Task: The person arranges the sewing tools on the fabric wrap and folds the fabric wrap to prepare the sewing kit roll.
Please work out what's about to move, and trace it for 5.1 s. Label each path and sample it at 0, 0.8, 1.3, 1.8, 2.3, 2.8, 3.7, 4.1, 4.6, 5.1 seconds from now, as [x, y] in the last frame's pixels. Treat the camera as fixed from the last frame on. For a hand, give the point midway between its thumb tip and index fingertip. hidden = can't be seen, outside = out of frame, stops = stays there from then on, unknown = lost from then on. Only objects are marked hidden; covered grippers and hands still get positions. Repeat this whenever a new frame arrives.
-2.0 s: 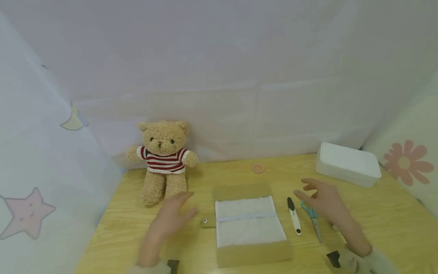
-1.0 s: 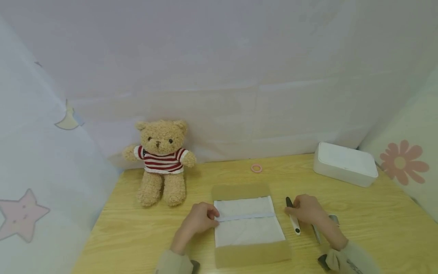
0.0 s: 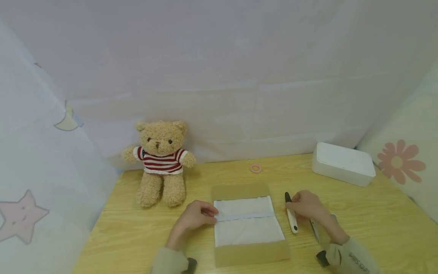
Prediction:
black and white thread snips: [291, 212] [253, 202] [236, 201] [228, 200] [225, 199] [223, 200] [221, 208] [220, 208] [219, 211] [219, 218]
right hand: [283, 207] [247, 194] [231, 196] [223, 194] [220, 195] [219, 196] [217, 204] [217, 204] [214, 199] [214, 205]

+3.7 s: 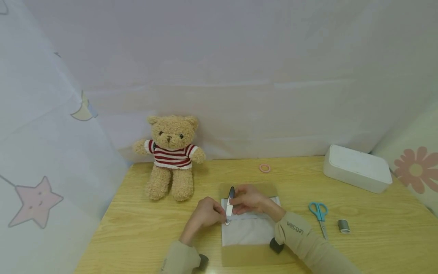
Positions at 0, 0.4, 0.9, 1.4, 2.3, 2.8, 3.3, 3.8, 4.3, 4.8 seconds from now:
black and white thread snips: [229, 206] [229, 206] [228, 209] [227, 215] [229, 223] stops
left hand: [219, 219] [219, 220] [219, 220] [218, 220] [219, 216] [233, 207] [242, 212] [246, 216] stops
right hand: [225, 202] [225, 202] [222, 197] [222, 203] [226, 199] [266, 188] [307, 192] [316, 200] [317, 207] [318, 203]

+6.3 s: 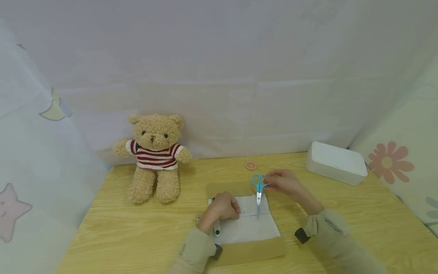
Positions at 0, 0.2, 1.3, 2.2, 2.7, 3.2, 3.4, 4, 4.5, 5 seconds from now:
blue-handled scissors: [259, 192] [251, 190] [242, 203] [242, 212] stops
right hand: [259, 180] [252, 178] [239, 188] [239, 201] [239, 199] [240, 199] [241, 200] [241, 201] [244, 201] [247, 199]

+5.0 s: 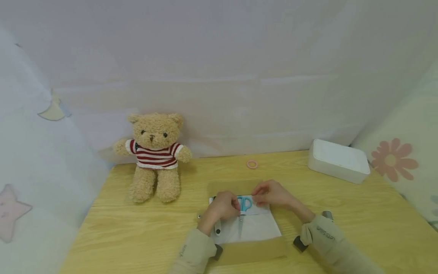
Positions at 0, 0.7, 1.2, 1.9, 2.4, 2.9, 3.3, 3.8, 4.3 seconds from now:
gray thread spool: [327, 215] [327, 215] [327, 215] [327, 215] [327, 215] [328, 217] [327, 218] [309, 206] [284, 199]
left hand: [234, 213] [233, 213] [233, 212] [239, 206] [246, 208] [243, 210] [242, 212] stops
right hand: [248, 198] [243, 201] [240, 199] [255, 191] [313, 200] [322, 215] [320, 216] [301, 203] [277, 197]

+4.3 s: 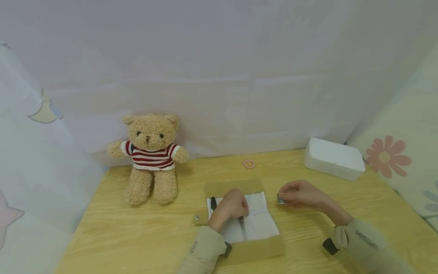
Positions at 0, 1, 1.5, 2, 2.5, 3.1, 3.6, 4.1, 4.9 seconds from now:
gray thread spool: [282, 198] [254, 203] [254, 204] [255, 205] [256, 205] [256, 205] [254, 206] stops
right hand: [275, 196] [248, 200] [247, 201] [248, 202] stops

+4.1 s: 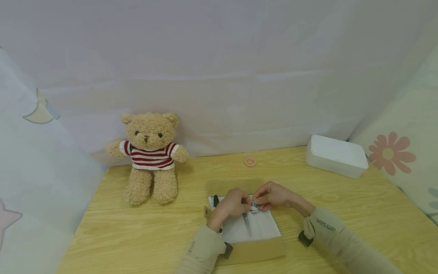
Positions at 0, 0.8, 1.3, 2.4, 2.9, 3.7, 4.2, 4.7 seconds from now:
black and white thread snips: [216, 209] [216, 209] [216, 209] [216, 209] [216, 209] [216, 209] [221, 209] [238, 205]
blue-handled scissors: [244, 214] [244, 214] [244, 214] [244, 214] [244, 214] [244, 214] [250, 223] [255, 233]
gray thread spool: [255, 205] [254, 207] [254, 208] [254, 211] [254, 211] [254, 211] [259, 226] [260, 244]
tan fabric wrap with white lining: [244, 217] [244, 217] [244, 217] [244, 217] [244, 217] [244, 218] [245, 229] [250, 235]
left hand: [244, 208] [244, 211] [243, 210] [209, 233] [196, 260] [208, 260] [197, 247] [199, 213]
right hand: [249, 203] [250, 204] [250, 205] [254, 183] [260, 174] [254, 180] [273, 195] [294, 238]

